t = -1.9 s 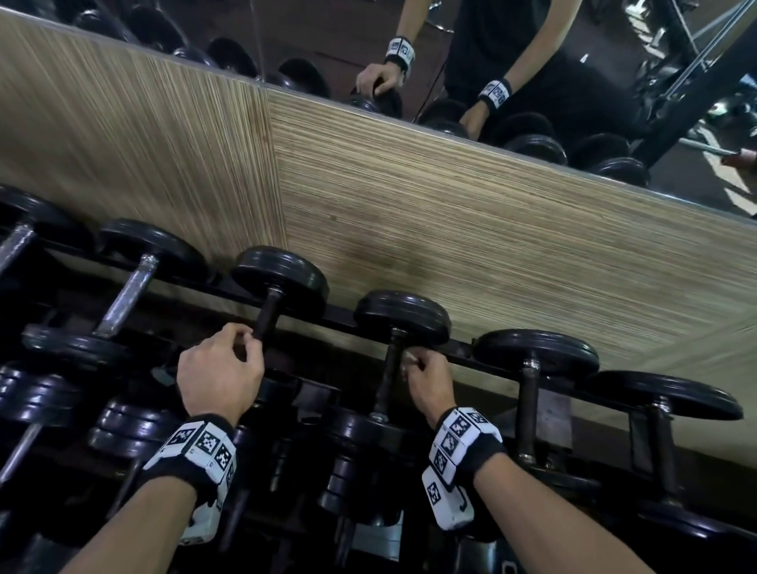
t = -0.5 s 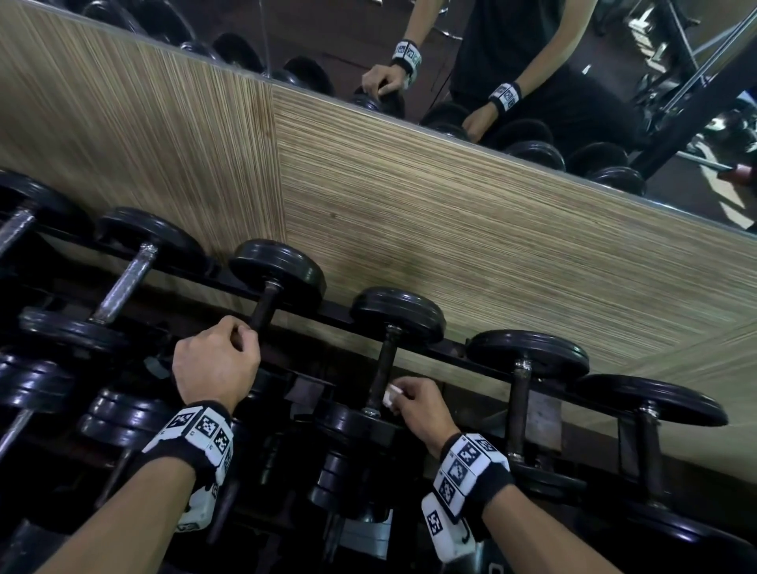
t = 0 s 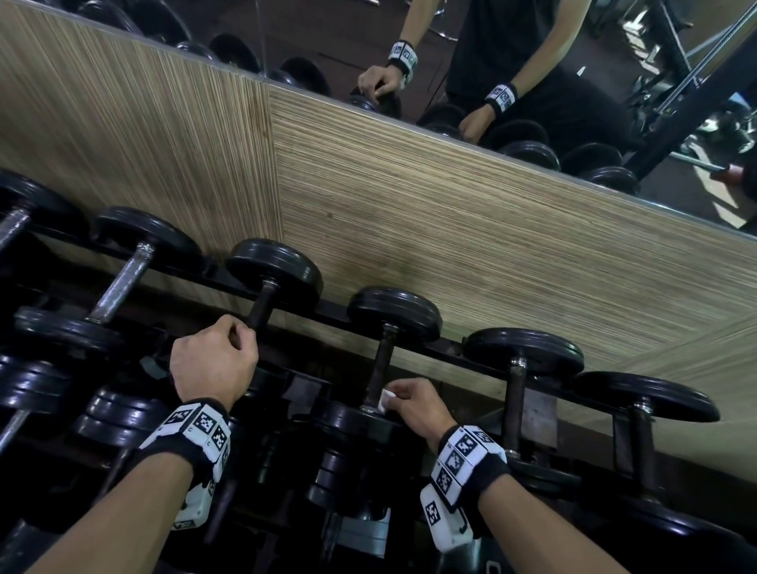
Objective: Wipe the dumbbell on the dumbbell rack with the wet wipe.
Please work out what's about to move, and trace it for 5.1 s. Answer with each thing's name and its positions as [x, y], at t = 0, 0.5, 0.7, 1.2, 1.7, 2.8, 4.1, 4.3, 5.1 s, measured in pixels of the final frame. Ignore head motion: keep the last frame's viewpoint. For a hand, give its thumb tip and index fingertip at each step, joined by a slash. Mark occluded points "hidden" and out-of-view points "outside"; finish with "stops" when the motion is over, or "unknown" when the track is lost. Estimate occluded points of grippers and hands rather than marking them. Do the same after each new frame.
small white wet wipe: [387, 401] [402, 344] [391, 379] [391, 376] [389, 357] [383, 338] [389, 371] [355, 336] [372, 342]
left hand: [242, 329]/[244, 338] [240, 326]/[243, 338] [240, 328]/[243, 339] [239, 325]/[242, 336] [239, 326]/[242, 337] [239, 329]/[242, 340] [387, 381]/[392, 374] [365, 337]/[353, 349] [369, 341]/[383, 344]
right hand: [381, 399]/[378, 408] [398, 353]/[396, 343] [388, 379]/[383, 386] [392, 371]/[385, 378] [390, 354]/[386, 361] [382, 335]/[379, 343] [409, 380]/[407, 371] [498, 405]/[494, 402] [531, 416]/[527, 424]

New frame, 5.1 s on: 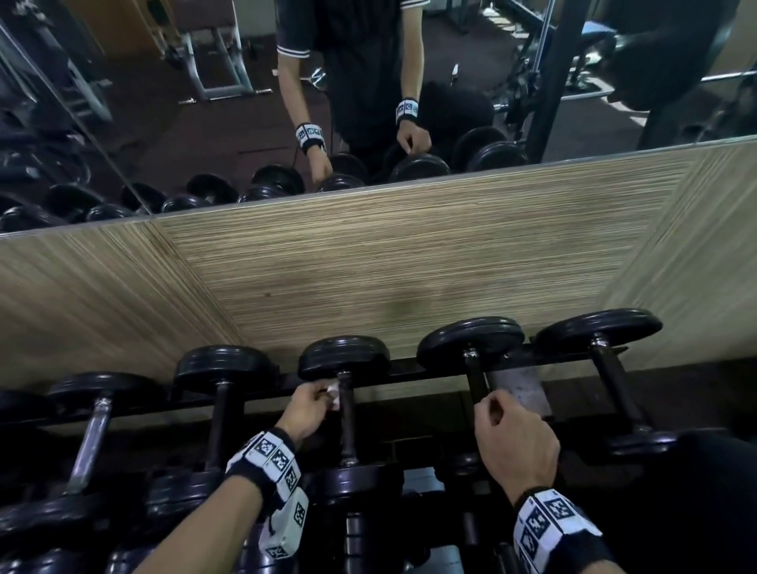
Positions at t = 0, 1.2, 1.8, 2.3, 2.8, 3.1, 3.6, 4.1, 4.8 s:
small white wet wipe: [332, 395] [333, 411] [334, 426] [332, 433] [345, 430] [329, 443] outside hidden hidden
left hand: [329, 396]/[342, 392] [328, 410]/[340, 403] [331, 432]/[348, 426] [326, 433]/[340, 429] [332, 432]/[350, 431] [316, 446]/[331, 442] outside unknown
right hand: [483, 402]/[485, 411] [479, 402]/[481, 409] [479, 404]/[480, 412] [479, 404]/[481, 412] [480, 402]/[484, 410] [482, 402]/[487, 413] outside unknown

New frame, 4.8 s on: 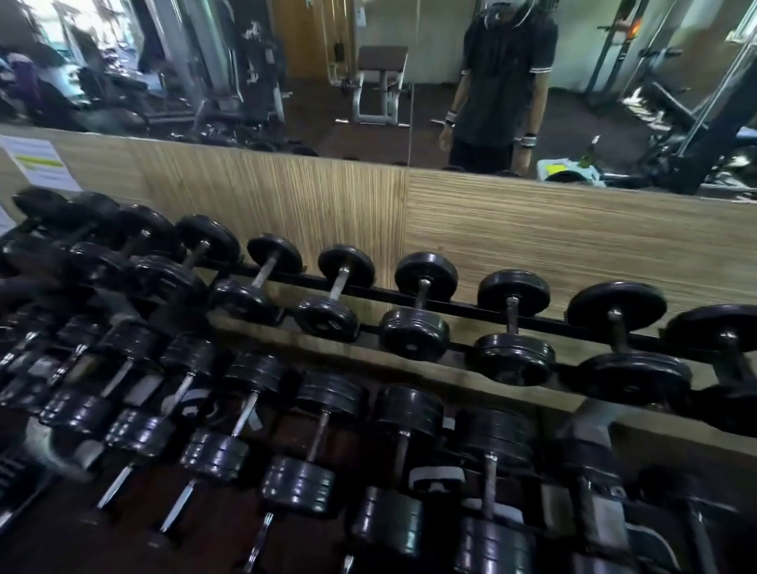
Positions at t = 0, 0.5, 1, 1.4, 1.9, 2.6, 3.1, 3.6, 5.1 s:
small white wet wipe: hidden hidden hidden [414, 296] [417, 300] [427, 319] [422, 312] [434, 321] [408, 321]

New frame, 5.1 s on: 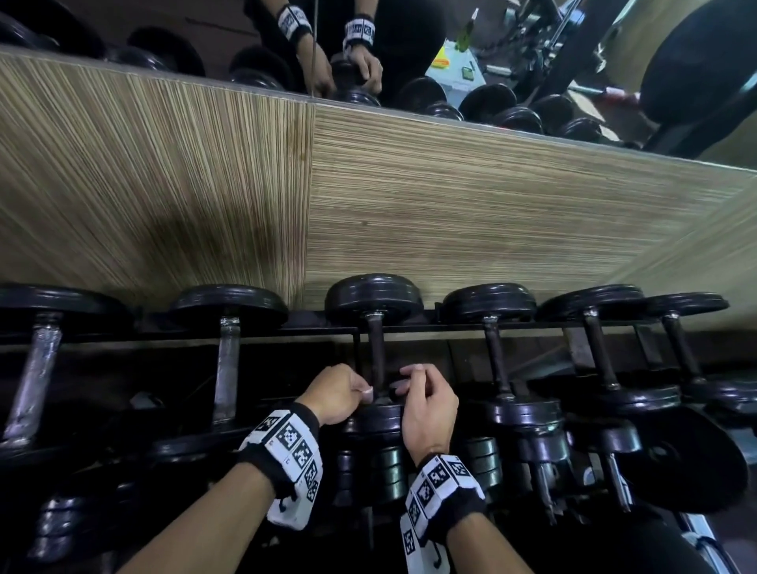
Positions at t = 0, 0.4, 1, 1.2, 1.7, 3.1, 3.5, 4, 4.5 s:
small white wet wipe: [367, 393] [379, 386] [367, 392] [367, 391] [401, 384] [397, 325] [390, 325] [391, 323] [388, 329]
left hand: [368, 393]/[372, 397] [377, 387]/[382, 389] [366, 395]/[375, 398] [370, 387]/[371, 393] [388, 379]/[388, 378] [355, 370]/[366, 375] stops
right hand: [419, 369]/[402, 374] [417, 370]/[400, 375] [417, 374]/[398, 378] [413, 373]/[396, 377] [397, 383]/[392, 380] [405, 322]/[398, 322] [391, 328]/[380, 326] [402, 323]/[393, 317] [392, 321]/[384, 320]

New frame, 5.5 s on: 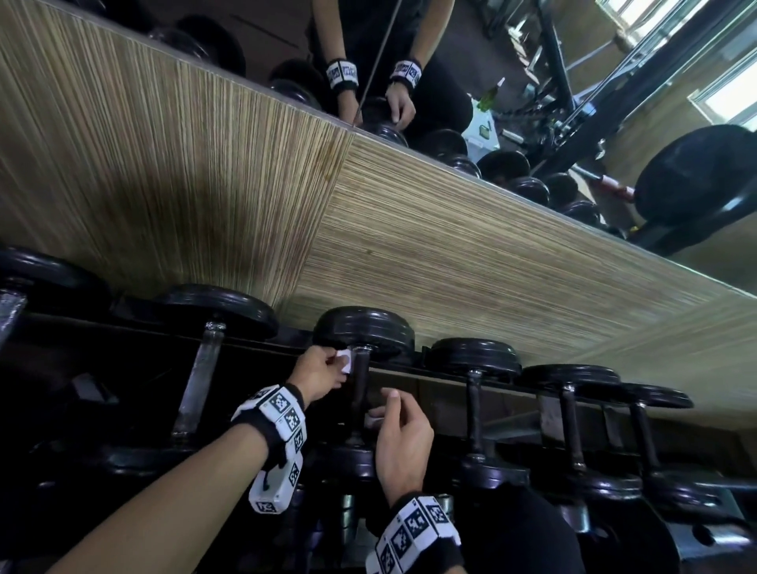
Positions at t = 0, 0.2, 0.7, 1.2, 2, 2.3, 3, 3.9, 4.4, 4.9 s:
small white wet wipe: [344, 360] [346, 361] [364, 357] [348, 359] [374, 376] [377, 366] [375, 383] [362, 388] [369, 418] [358, 423]
left hand: [344, 357]/[347, 358] [350, 355]/[357, 361] [361, 366]/[372, 352] [347, 353]/[352, 360] [337, 396]/[336, 386] [201, 388]/[198, 379] [200, 386]/[202, 383] [194, 391]/[198, 388] stops
right hand: [396, 391]/[380, 390] [396, 393]/[377, 395] [391, 395]/[375, 398] [392, 395]/[375, 399] [377, 377]/[375, 383] [373, 369]/[367, 379] [376, 385]/[363, 387] [370, 395]/[351, 398] [368, 422]/[362, 427] [366, 428]/[360, 430]

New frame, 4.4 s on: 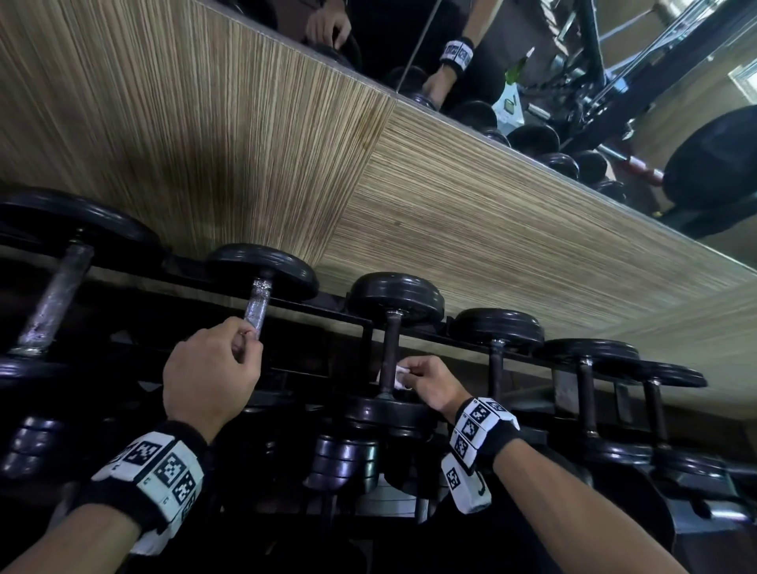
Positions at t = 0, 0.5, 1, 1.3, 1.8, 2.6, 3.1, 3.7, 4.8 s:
small white wet wipe: [400, 378] [389, 382] [407, 330] [402, 377] [400, 382] [392, 359] [378, 384] [374, 339] [377, 375]
left hand: [252, 340]/[254, 341] [251, 341]/[254, 342] [250, 338]/[254, 342] [250, 339]/[254, 342] [250, 340]/[253, 345] [246, 338]/[249, 347] [246, 336]/[248, 347] [370, 340]/[366, 344] [374, 377]/[374, 391]
right hand: [399, 380]/[393, 384] [397, 386]/[390, 388] [400, 330]/[395, 338] [402, 371]/[399, 383] [398, 378]/[399, 390] [403, 358]/[388, 362] [389, 379]/[377, 390] [422, 348]/[410, 352] [430, 350]/[410, 362]

